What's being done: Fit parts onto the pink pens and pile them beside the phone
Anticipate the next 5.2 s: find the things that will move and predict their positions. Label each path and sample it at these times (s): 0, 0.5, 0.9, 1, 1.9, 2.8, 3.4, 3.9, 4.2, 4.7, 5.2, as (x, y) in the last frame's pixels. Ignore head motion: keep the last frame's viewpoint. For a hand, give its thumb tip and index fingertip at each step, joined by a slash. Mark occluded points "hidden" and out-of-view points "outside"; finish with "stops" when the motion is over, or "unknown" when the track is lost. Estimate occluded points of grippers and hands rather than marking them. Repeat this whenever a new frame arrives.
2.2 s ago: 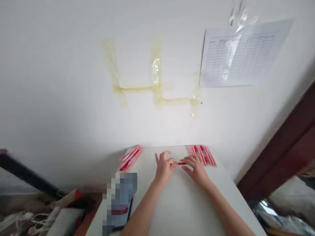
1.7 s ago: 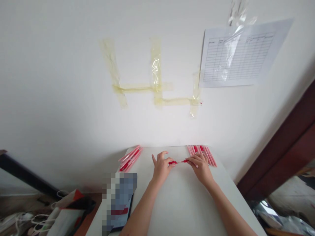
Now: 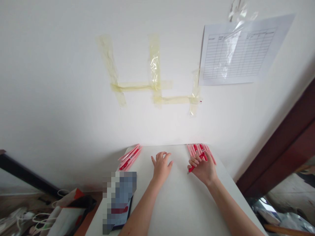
red pen: (197, 163) (197, 163) (198, 163) (198, 162) (194, 154) (188, 159) (188, 160) (188, 158) (187, 156) (190, 154) (190, 154)
right hand: (205, 151)/(202, 162) (205, 153)/(204, 163) (206, 152)/(204, 162) (207, 151)/(203, 162) (193, 155)/(194, 151) (190, 161)/(190, 161) (191, 164)/(191, 166) (191, 163)/(189, 163) (190, 160)/(188, 161) (191, 158)/(189, 159) (193, 158)/(191, 157)

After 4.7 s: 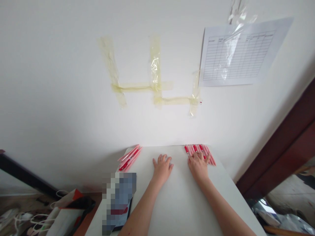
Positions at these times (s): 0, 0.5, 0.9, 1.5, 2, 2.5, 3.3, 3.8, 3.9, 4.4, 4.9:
pink pen barrel: (132, 161) (132, 161) (132, 161) (132, 161) (133, 162) (138, 161) (167, 158) (178, 164) (178, 164) (181, 160) (181, 160)
pink pen: hidden hidden hidden (130, 165) (131, 166) (134, 165) (140, 163) stops
left hand: (172, 165)/(171, 159) (171, 165)/(171, 159) (171, 165)/(171, 159) (154, 156)/(147, 151) (150, 156)/(144, 152) (147, 157)/(147, 153) (165, 159)/(168, 153) (176, 165)/(177, 156) (176, 165)/(177, 156) (171, 163)/(172, 160) (171, 162)/(172, 158)
right hand: (191, 159)/(189, 159) (192, 159)/(191, 157) (190, 159)/(189, 155) (186, 162)/(183, 159) (186, 163)/(183, 160) (186, 162)/(183, 160) (186, 162)/(182, 158) (183, 164)/(180, 162) (183, 164)/(180, 164) (187, 161)/(185, 160) (186, 161)/(185, 161)

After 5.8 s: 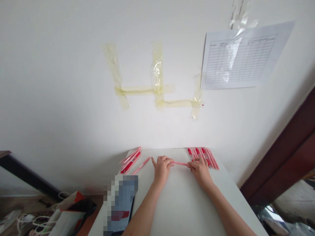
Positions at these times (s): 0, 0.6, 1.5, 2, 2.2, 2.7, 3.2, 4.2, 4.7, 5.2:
right hand: (188, 165)/(187, 166) (189, 164)/(188, 163) (189, 164)/(188, 162) (191, 163)/(189, 165) (191, 163)/(190, 163) (190, 163)/(189, 163) (190, 163)/(190, 159) stops

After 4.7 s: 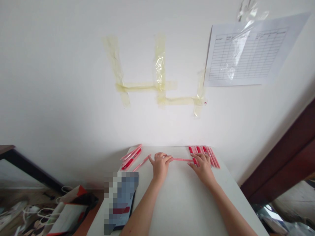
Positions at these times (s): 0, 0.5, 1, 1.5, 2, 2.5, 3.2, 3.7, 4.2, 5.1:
pink pen barrel: (186, 160) (186, 160) (186, 160) (186, 159) (189, 159) (192, 157) (190, 161) (187, 163) stops
pink pen front section: hidden hidden hidden hidden hidden (173, 156) (172, 160) (173, 163) stops
left hand: (171, 160)/(173, 159) (171, 159)/(172, 158) (170, 159)/(172, 158) (171, 159)/(172, 158) (170, 159)/(172, 158) (168, 157)/(170, 157) (168, 160)/(170, 160) (172, 165)/(174, 161) (176, 165)/(177, 163) (177, 165)/(177, 164)
right hand: (190, 162)/(191, 157) (190, 162)/(191, 155) (191, 162)/(191, 157) (191, 162)/(191, 158) (193, 160)/(193, 158) (197, 158)/(196, 157) (195, 160)/(194, 159) (191, 162)/(190, 162) stops

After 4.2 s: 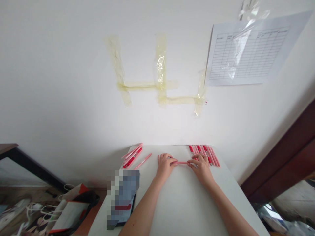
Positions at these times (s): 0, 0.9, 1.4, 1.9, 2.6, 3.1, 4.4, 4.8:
pink pen barrel: (186, 163) (187, 162) (189, 160) (188, 160) (190, 158) (189, 159) (191, 159) (186, 162)
right hand: (189, 163)/(188, 162) (190, 161)/(189, 160) (194, 160)/(192, 159) (193, 160)/(191, 158) (196, 158)/(193, 157) (195, 159)/(193, 158) (192, 160)/(192, 159) (191, 163)/(192, 164)

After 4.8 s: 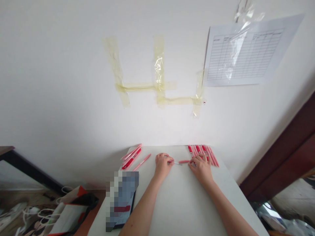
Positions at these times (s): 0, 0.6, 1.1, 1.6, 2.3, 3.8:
right hand: (190, 163)/(191, 164) (189, 160)/(193, 165) (189, 161)/(194, 165) (185, 166)/(184, 164) (187, 164)/(187, 165) (185, 164)/(184, 162)

